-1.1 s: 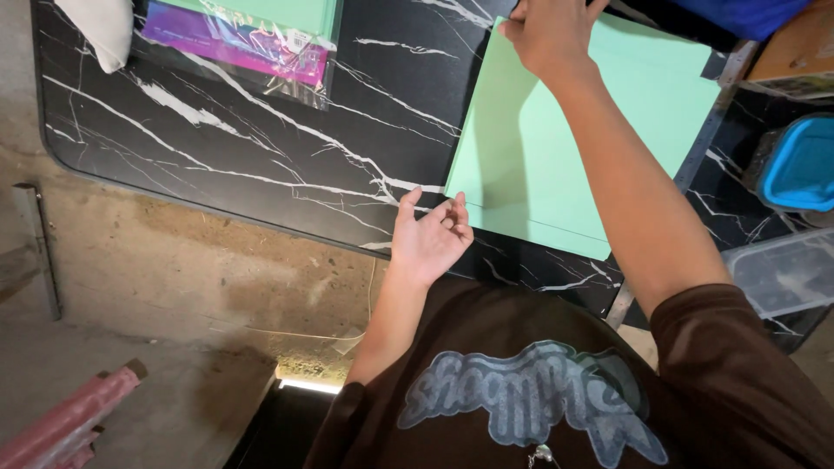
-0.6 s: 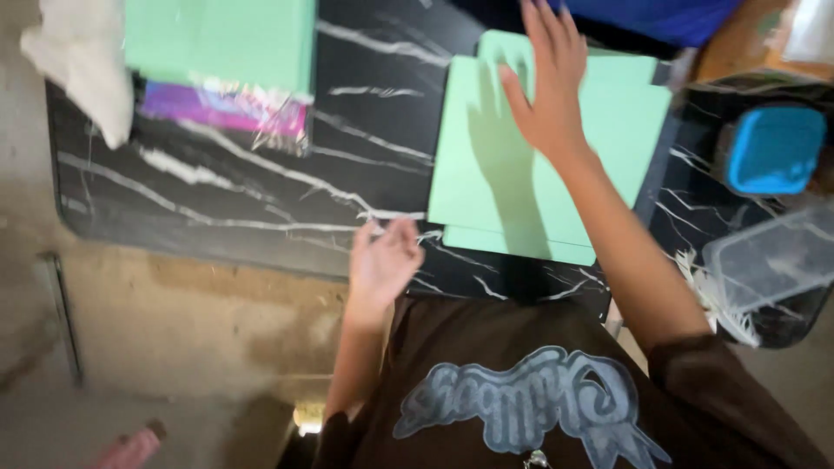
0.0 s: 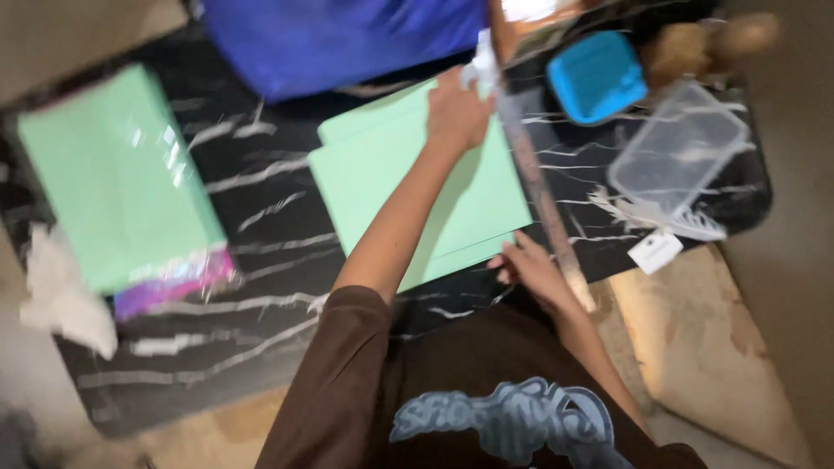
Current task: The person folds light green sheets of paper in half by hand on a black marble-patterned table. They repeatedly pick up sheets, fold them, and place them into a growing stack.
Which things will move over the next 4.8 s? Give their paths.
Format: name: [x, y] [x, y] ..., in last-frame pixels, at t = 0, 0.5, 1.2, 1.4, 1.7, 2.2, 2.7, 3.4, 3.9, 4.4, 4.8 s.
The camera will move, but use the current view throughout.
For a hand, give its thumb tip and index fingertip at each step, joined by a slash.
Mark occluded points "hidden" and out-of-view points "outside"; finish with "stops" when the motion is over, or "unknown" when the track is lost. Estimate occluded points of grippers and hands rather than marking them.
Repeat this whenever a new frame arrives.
light green paper sheet: hidden hidden hidden hidden hidden hidden hidden hidden hidden [138, 205] [108, 286]
left hand: [497, 96]/[478, 77] [489, 53]/[473, 65] [475, 62]/[456, 68] [455, 104]/[439, 71] [232, 235]/[226, 226] [184, 267]/[186, 254] [174, 261]/[161, 230] [178, 255]/[151, 232] [170, 252]/[153, 238] [182, 302]/[175, 300] [139, 349]/[132, 346]
right hand: [510, 246]/[510, 230] [540, 208]/[537, 207] [539, 200]/[518, 201] [542, 220]/[527, 212] [548, 219]/[564, 198] [321, 247]/[313, 243] [334, 285]/[327, 281] [321, 297]/[317, 293] [320, 291]/[317, 289] [317, 291]/[313, 289] [271, 304]/[279, 263]

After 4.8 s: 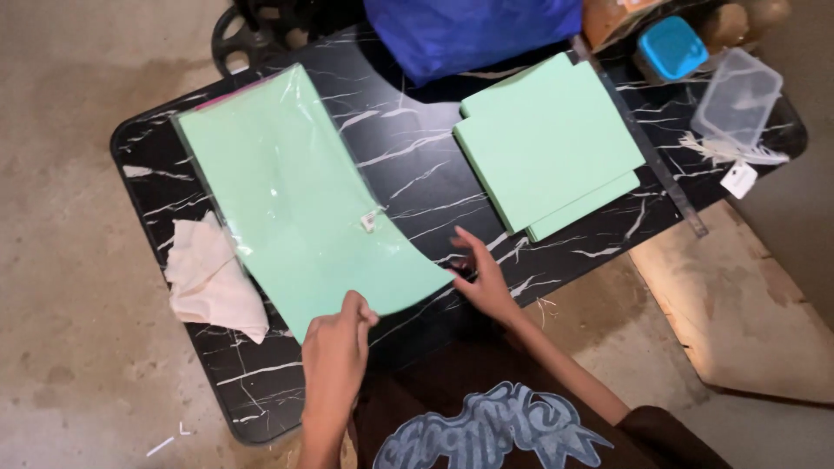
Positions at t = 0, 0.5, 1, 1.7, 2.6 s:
light green paper sheet: [336, 248] [402, 295] [355, 243] [441, 249] [442, 257]
light green paper sheet: hidden hidden [314, 234] [315, 256] [421, 264]
left hand: [362, 314]/[357, 310] [358, 323]/[307, 354] [265, 238]/[264, 251] [281, 263]/[273, 261] [380, 224]/[380, 218]
right hand: [449, 274]/[459, 231] [456, 288]/[456, 263] [409, 236]/[408, 240] [486, 253]/[483, 249] [485, 238]/[476, 230]

